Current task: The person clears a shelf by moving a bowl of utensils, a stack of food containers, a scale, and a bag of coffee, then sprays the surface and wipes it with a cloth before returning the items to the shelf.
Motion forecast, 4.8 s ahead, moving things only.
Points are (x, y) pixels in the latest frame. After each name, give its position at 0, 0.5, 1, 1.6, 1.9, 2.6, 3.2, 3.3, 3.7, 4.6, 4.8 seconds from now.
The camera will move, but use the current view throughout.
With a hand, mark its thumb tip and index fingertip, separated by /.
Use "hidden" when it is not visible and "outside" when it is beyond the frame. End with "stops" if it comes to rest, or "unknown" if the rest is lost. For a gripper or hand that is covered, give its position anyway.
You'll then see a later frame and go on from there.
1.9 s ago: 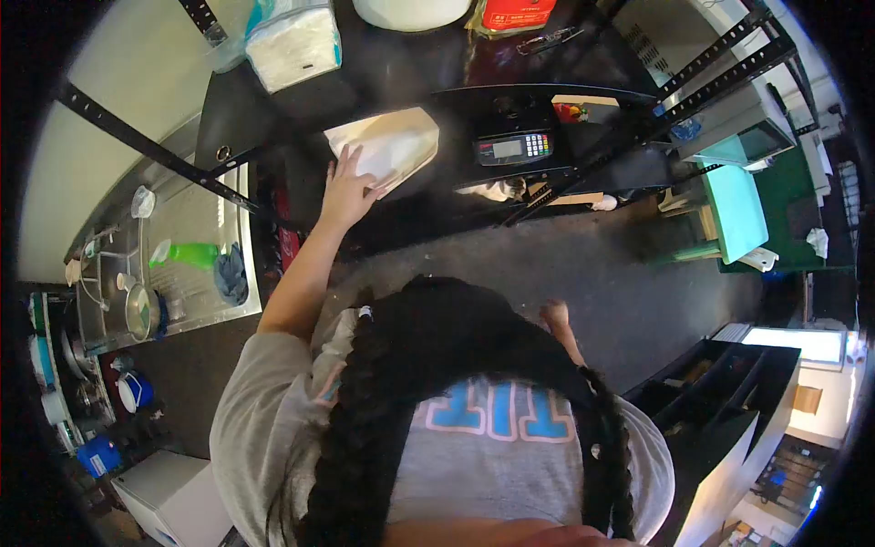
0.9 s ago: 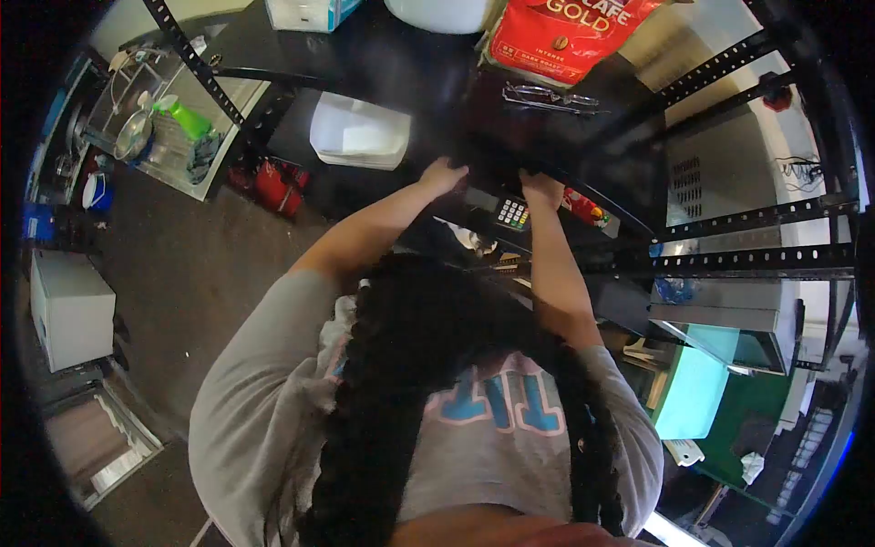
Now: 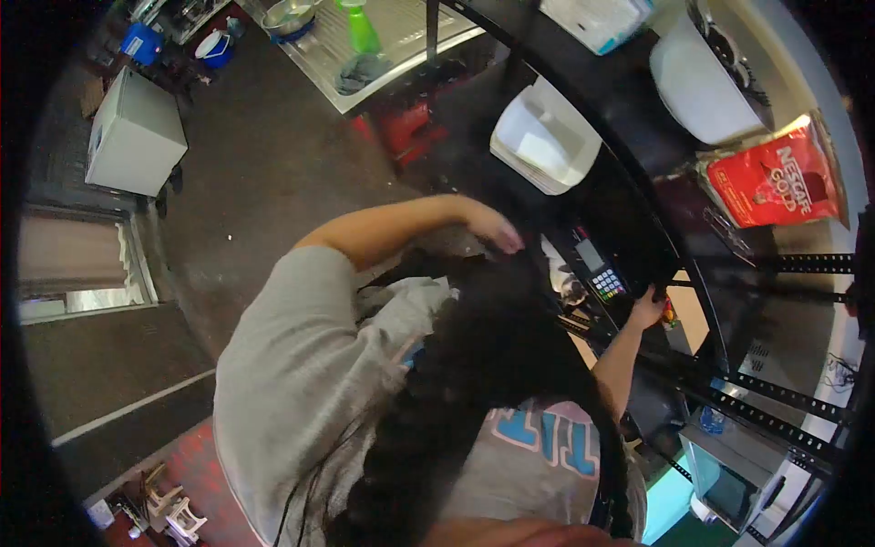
black digital scale: (618, 254) (615, 237) stops
blue cleaning cloth: (361, 72) (370, 69) (446, 169) (648, 278) (641, 237) (594, 207) (631, 205) (606, 211) (660, 211) (568, 236) (587, 256)
left hand: (509, 247)/(520, 239) (365, 71)/(367, 53) (433, 146)/(448, 139) (582, 238)/(588, 197) (581, 236)/(584, 193) (580, 235)/(583, 199) (579, 235)/(585, 196) (578, 235)/(585, 196) (579, 233)/(588, 193) (596, 217)/(588, 207) (609, 219)/(581, 199)
right hand: (650, 279)/(658, 289) (628, 304)/(645, 302) (517, 245)/(526, 233) (641, 268)/(659, 272) (623, 235)/(638, 225) (602, 205)/(608, 187) (624, 208)/(632, 197) (611, 214)/(616, 200) (649, 216)/(654, 208) (571, 248)/(565, 231) (583, 266)/(585, 248)

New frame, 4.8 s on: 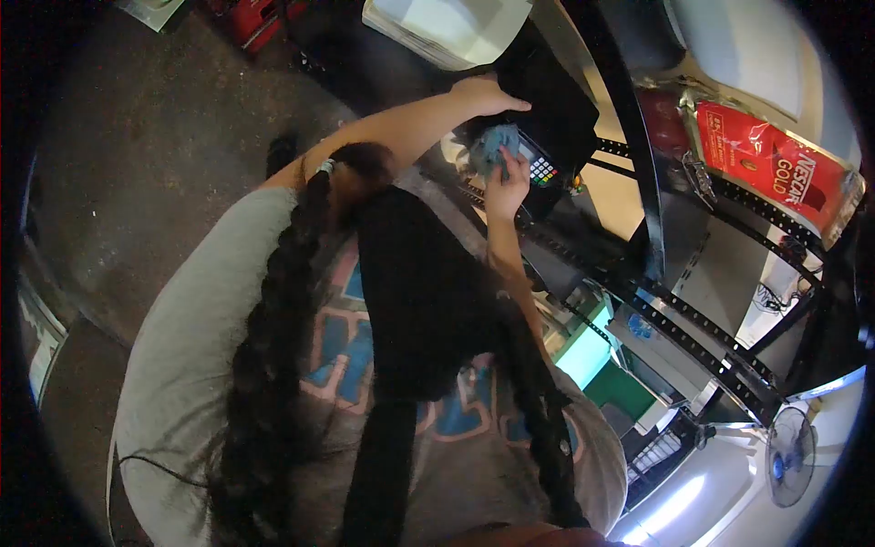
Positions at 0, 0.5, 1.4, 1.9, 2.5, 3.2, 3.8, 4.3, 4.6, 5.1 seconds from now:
blue cleaning cloth: (498, 146) (497, 132) (516, 149) (546, 172) (490, 149) (549, 178) (487, 152) (446, 147) (510, 136) (514, 195)
left hand: (530, 106)/(488, 74) (537, 113)/(500, 93) (530, 114)/(496, 86) (526, 114)/(490, 89) (529, 113)/(493, 96) stops
right hand: (494, 160)/(497, 139) (488, 150)/(496, 127) (494, 151)/(521, 138) (534, 168)/(554, 163) (507, 156)/(498, 138) (547, 180)/(568, 171) (505, 164)/(515, 149) (452, 157)/(449, 141) (508, 147)/(516, 135) (531, 192)/(546, 184)

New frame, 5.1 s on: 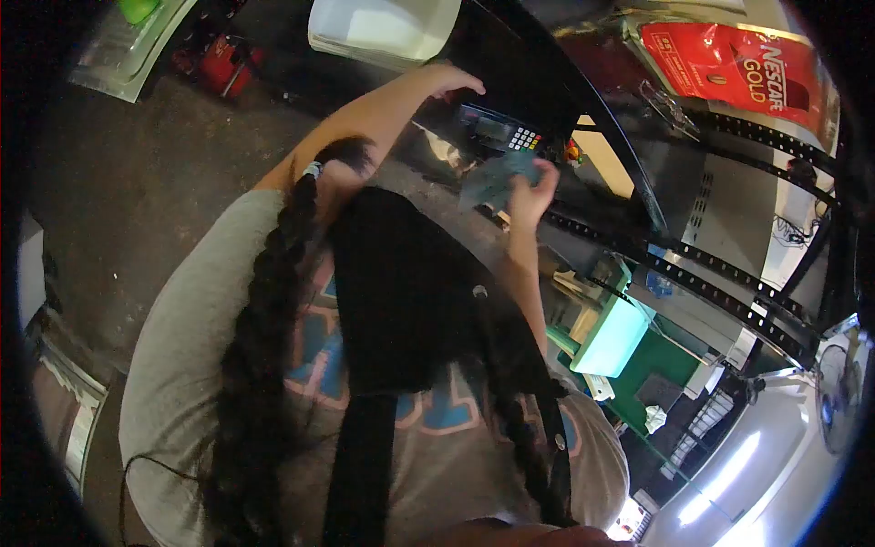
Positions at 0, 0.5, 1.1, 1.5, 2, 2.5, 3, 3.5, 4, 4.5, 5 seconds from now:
blue cleaning cloth: (498, 175) (479, 120) (525, 148) (474, 118) (520, 166) (430, 129) (516, 125) (453, 211) (474, 232) (444, 147) outside
left hand: (488, 92)/(458, 85) (484, 90)/(458, 85) (486, 91)/(455, 80) (488, 91)/(458, 80) (490, 91)/(460, 86) (491, 90)/(467, 85) (480, 85)/(459, 82) (464, 102)/(452, 100) (427, 139)/(403, 170) (433, 130)/(445, 97) (275, 3)/outside
right hand: (513, 168)/(526, 157) (449, 126)/(485, 111) (536, 146)/(544, 137) (468, 129)/(475, 114) (524, 164)/(535, 144) (440, 145)/(441, 124) (486, 133)/(515, 120) (453, 221)/(455, 210) (495, 233)/(494, 217) (480, 157)/(481, 132) (407, 160)/(409, 133)

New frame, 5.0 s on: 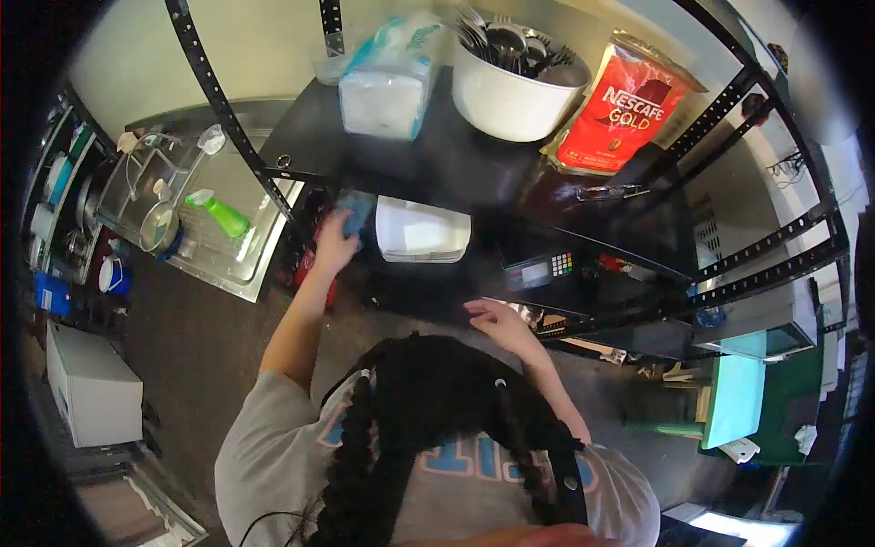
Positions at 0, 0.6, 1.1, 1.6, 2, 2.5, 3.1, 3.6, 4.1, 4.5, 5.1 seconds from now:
stack of paper food containers: (422, 231) (422, 231) (422, 231) (422, 231) (417, 228) (390, 231) (390, 231) (390, 231) (403, 232) (410, 234) (425, 275)
white and teal paper towel pack: (390, 81) (390, 81) (361, 96) (232, 284) (217, 305) (182, 296) (183, 322) (190, 300) (256, 313) (280, 315) (304, 335)
clear plastic tub: (331, 68) (331, 68) (331, 68) (331, 68) (331, 68) (331, 68) (334, 62) (358, 137) (349, 144) stops
left hand: (352, 233)/(346, 211) (366, 104)/(358, 55) (333, 125)/(308, 88) (168, 332)/(157, 299) (176, 357)/(163, 321) (162, 354)/(146, 321) (167, 379)/(150, 343) (181, 339)/(163, 314) (225, 345)/(216, 310) (251, 341)/(252, 307) (266, 359)/(268, 325)
right hand: (474, 319)/(470, 302) (474, 305)/(473, 288) (453, 292)/(453, 277) (465, 238)/(483, 229) (437, 254)/(459, 233) (399, 243)/(394, 245) (331, 65)/(332, 51) (373, 153)/(370, 142) (451, 247)/(461, 238) (436, 264)/(446, 241) (447, 335)/(444, 317)

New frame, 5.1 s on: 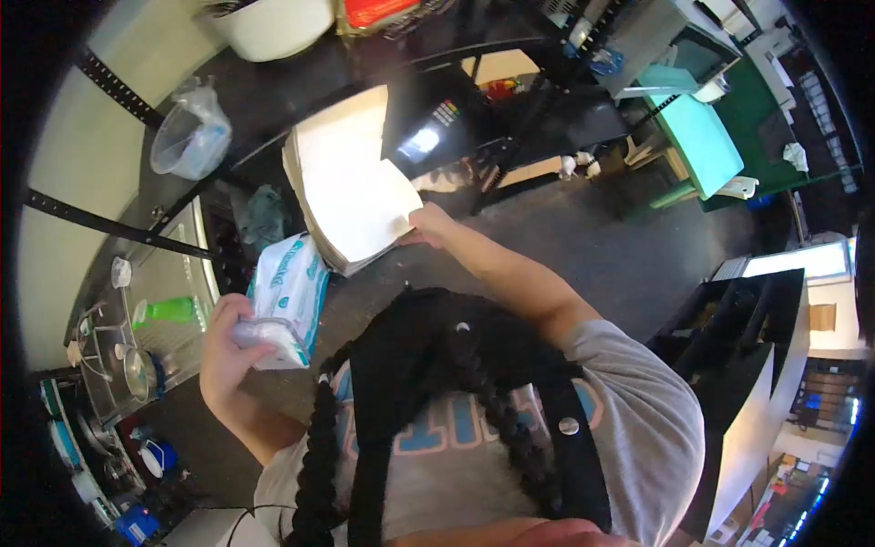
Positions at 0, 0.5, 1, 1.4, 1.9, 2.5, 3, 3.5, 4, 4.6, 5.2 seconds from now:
stack of paper food containers: (349, 182) (563, 213) (628, 227) (634, 190) (613, 134) (587, 115) (587, 122) (587, 122) (587, 122) (587, 122) hidden
black digital scale: (420, 118) (420, 118) (420, 118) (420, 118) (420, 118) (420, 118) (420, 118) (420, 118) (447, 112) (469, 81) (469, 81)
white and teal paper towel pack: (284, 301) (458, 264) (581, 186) (552, 127) (552, 135) (552, 135) (552, 135) (552, 135) (552, 135) (552, 135) hidden
white bowl of utensils: (271, 25) (271, 25) (271, 25) (271, 25) (271, 25) (271, 25) (271, 25) (271, 25) (271, 25) outside outside
red Nescafe Gold coffee bag: (379, 12) (379, 12) (379, 12) (379, 12) (379, 12) (379, 12) (379, 12) (379, 12) (379, 12) (379, 12) outside
left hand: (270, 348)/(248, 315) (438, 292)/(432, 253) (576, 192)/(571, 170) (553, 139)/(548, 124) (556, 172)/(547, 158) (521, 196)/(510, 187) (502, 104)/(493, 81) (519, 84)/(509, 76) (447, 90)/(426, 73) outside (327, 8)/outside
right hand: (404, 217)/(392, 208) (579, 260)/(569, 254) (614, 283)/(611, 279) (618, 247)/(616, 247) (610, 169)/(608, 169) (579, 143)/(572, 139) (589, 177)/(582, 177) (598, 212)/(595, 212) (569, 173)/(565, 168) outside outside

